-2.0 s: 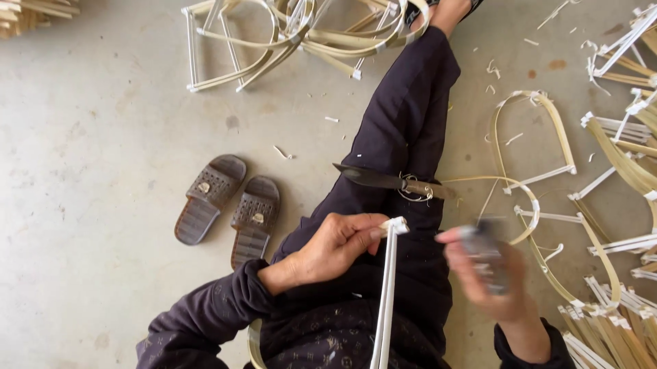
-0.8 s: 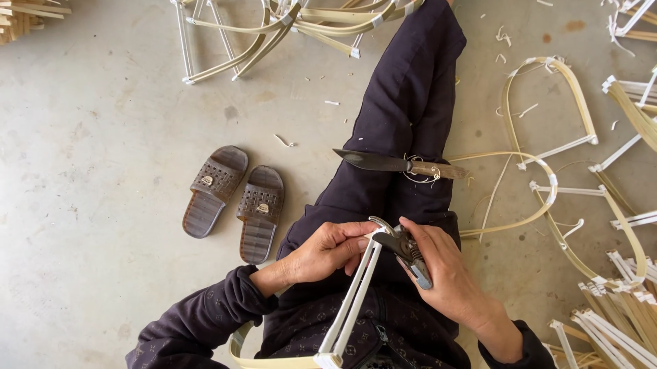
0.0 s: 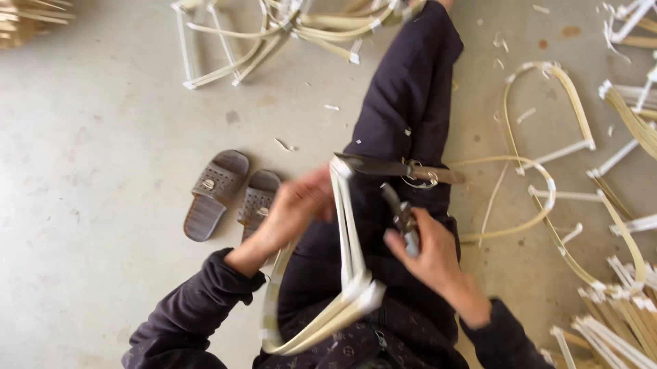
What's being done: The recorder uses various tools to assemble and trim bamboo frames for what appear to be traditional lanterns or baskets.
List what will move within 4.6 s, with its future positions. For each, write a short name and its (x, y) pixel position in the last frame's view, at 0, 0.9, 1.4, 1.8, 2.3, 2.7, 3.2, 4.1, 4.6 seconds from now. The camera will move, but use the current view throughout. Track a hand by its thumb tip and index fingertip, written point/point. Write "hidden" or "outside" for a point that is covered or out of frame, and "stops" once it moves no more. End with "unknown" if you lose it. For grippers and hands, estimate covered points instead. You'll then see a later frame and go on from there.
U-shaped bamboo frame with white crossbar: (323, 266) (392, 191) (215, 21) stops
U-shaped bamboo frame with white crossbar: (547, 117) (547, 117) (479, 172) (489, 126) (381, 155) (250, 127) (350, 232) (296, 229) (319, 233)
red-handled pruning shears: (402, 220) (350, 269) stops
left hand: (329, 193)/(343, 172) (343, 222)/(335, 164) (246, 133)/(224, 113) (280, 156)/(283, 139) (311, 150)/(310, 119) (306, 162)/(320, 129) (339, 213)/(362, 191) (226, 139)/(221, 106) (273, 227)/(263, 166)
right hand: (391, 231)/(406, 215) (412, 186)/(401, 171) (433, 174)/(444, 163) (460, 152)/(466, 144) (457, 177)/(449, 163) (427, 215)/(425, 201) (405, 168)/(413, 134) (413, 193)/(382, 175) (388, 179)/(384, 153)

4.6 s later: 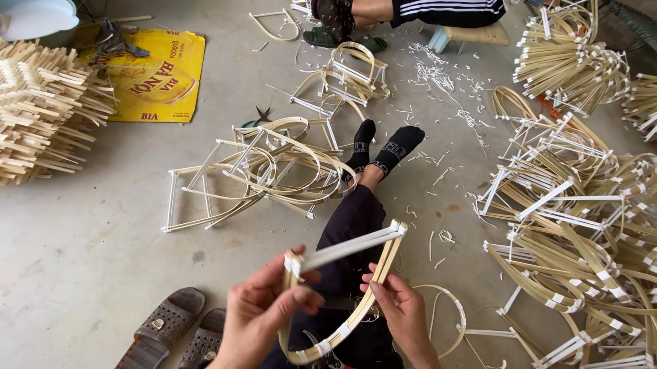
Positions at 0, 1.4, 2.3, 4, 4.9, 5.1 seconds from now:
U-shaped bamboo frame with white crossbar: (341, 292) (384, 280) (385, 259) (305, 306) (362, 352) outside
dark-bladed knife with wooden handle: (344, 304) (344, 304) (344, 304) hidden outside (315, 368)
left hand: (302, 294)/(300, 251) (328, 363)/(342, 358) (293, 264)/(308, 248) (270, 359)/(273, 342) (297, 366)/outside outside
right hand: (375, 285)/(372, 266) (398, 247)/(400, 231) (418, 315)/(432, 296) unknown

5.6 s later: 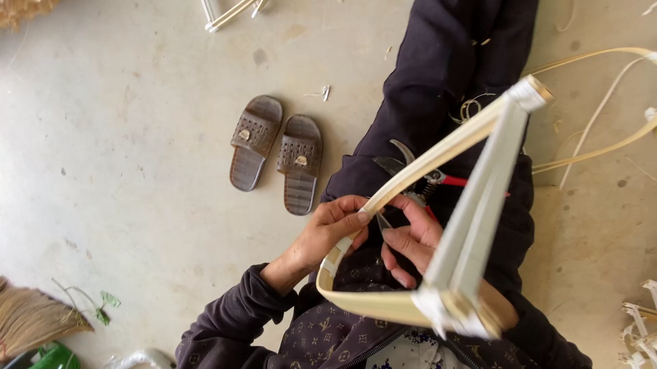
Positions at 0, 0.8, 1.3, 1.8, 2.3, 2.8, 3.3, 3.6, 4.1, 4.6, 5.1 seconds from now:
U-shaped bamboo frame with white crossbar: (436, 220) (412, 250) (417, 258) (417, 258) (415, 254) (412, 238) (414, 228) (414, 223) (408, 233) (410, 225) (410, 226)
left hand: (366, 213)/(378, 213) (356, 227)/(368, 226) (359, 226)/(370, 225) (359, 224)/(369, 226) (360, 223)/(372, 223) (361, 225)/(371, 224) (356, 230)/(369, 229) (357, 229)/(368, 227) (364, 218)/(380, 214) stops
right hand: (387, 232)/(380, 201) (380, 235)/(367, 218) (383, 237)/(369, 216) (385, 238)/(373, 215) (385, 234)/(370, 215) (384, 233)/(374, 213) (389, 228)/(381, 211) (387, 230)/(377, 220) (386, 234)/(380, 206) (385, 233)/(377, 215) (385, 231)/(376, 214)

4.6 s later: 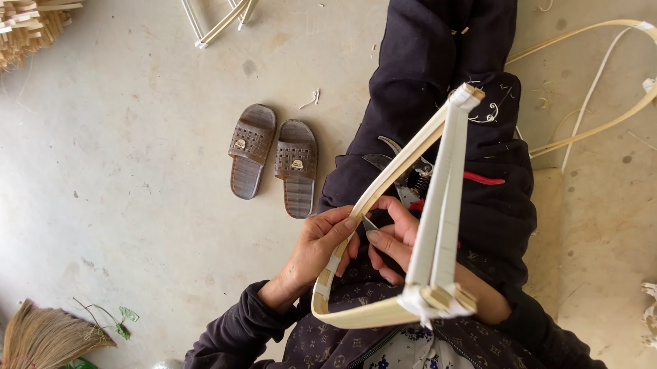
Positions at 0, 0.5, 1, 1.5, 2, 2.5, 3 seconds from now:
U-shaped bamboo frame with white crossbar: (398, 220) (399, 221) (393, 225) (400, 225) (386, 215) (393, 217) (396, 213)
dark-bladed knife with wooden handle: (373, 229) (375, 223) (383, 219) (383, 216) (381, 217) (383, 216) (368, 227)
left hand: (350, 222)/(368, 213) (348, 223)/(367, 216) (345, 229)/(364, 225) (343, 229)/(361, 224) (343, 228)/(362, 226) (344, 228)/(363, 226) (345, 224)/(363, 217)
right hand: (374, 231)/(366, 213) (374, 229)/(365, 212) (377, 222)/(374, 208) (380, 223)/(373, 207) (388, 225)/(371, 208) (380, 223)/(370, 204) (368, 229)/(359, 216)

